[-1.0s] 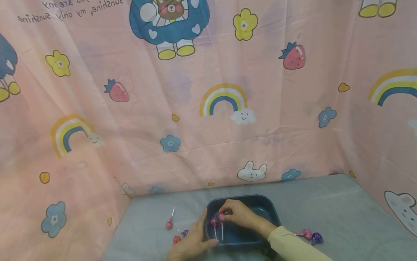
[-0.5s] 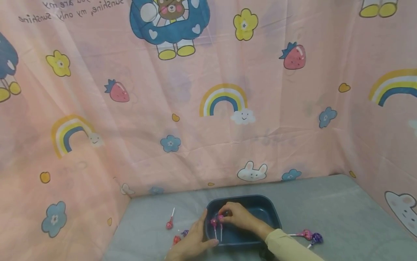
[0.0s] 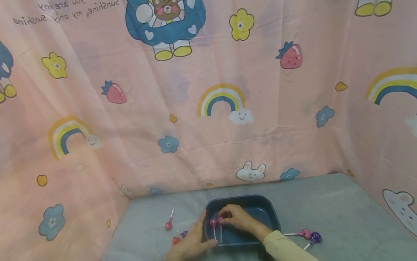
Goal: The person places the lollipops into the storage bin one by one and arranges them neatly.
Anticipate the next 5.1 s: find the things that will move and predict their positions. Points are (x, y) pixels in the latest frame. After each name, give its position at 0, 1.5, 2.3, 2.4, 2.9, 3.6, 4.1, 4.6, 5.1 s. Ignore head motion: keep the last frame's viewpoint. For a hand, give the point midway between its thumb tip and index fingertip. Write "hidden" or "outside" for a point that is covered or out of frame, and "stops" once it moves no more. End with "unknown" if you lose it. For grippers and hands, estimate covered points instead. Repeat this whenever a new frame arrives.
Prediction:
right hand: (224, 217) (224, 219) (224, 219) (224, 218) (224, 218) (224, 217) (226, 214) (232, 209) (247, 205)

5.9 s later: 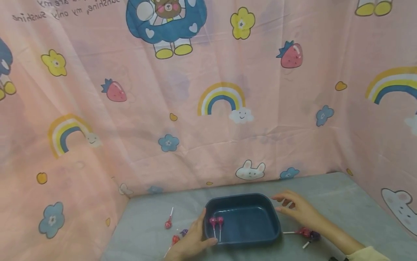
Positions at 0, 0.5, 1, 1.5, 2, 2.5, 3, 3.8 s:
right hand: (278, 202) (297, 211) (307, 222) (308, 227) (308, 229) (306, 229) stops

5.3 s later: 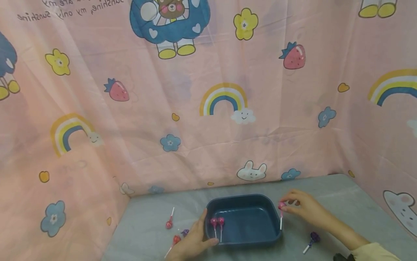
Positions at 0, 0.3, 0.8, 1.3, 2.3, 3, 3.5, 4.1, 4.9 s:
pink lollipop: (281, 207) (273, 206) (262, 203) (252, 202) (233, 207) (228, 213) (227, 216) (229, 218) (228, 220)
right hand: (284, 204) (276, 201) (265, 200) (254, 199) (236, 205) (232, 210) (231, 213) (232, 214) (232, 218)

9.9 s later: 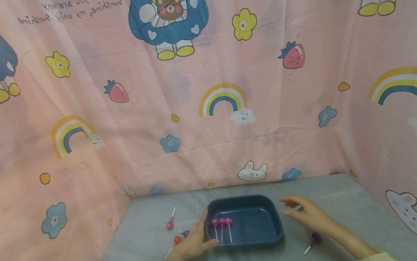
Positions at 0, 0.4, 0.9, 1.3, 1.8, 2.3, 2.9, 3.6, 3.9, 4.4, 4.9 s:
purple lollipop: (316, 239) (316, 239) (316, 239) (316, 239) (316, 239) (316, 237) (316, 237) (314, 234) (310, 229) (298, 214) (282, 207)
right hand: (286, 202) (295, 207) (304, 213) (311, 222) (315, 231) (317, 236) (317, 236) (315, 232) (313, 228) (301, 211) (285, 203)

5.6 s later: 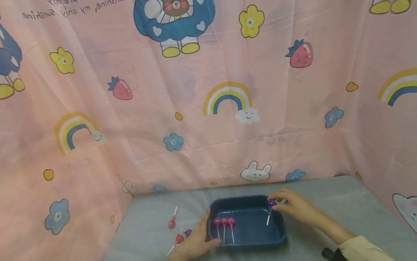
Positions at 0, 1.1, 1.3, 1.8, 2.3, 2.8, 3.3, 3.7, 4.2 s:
purple lollipop: (272, 205) (249, 206) (246, 207) (240, 212) (239, 216) (239, 220) stops
right hand: (274, 201) (252, 204) (249, 205) (244, 209) (242, 213) (242, 217) stops

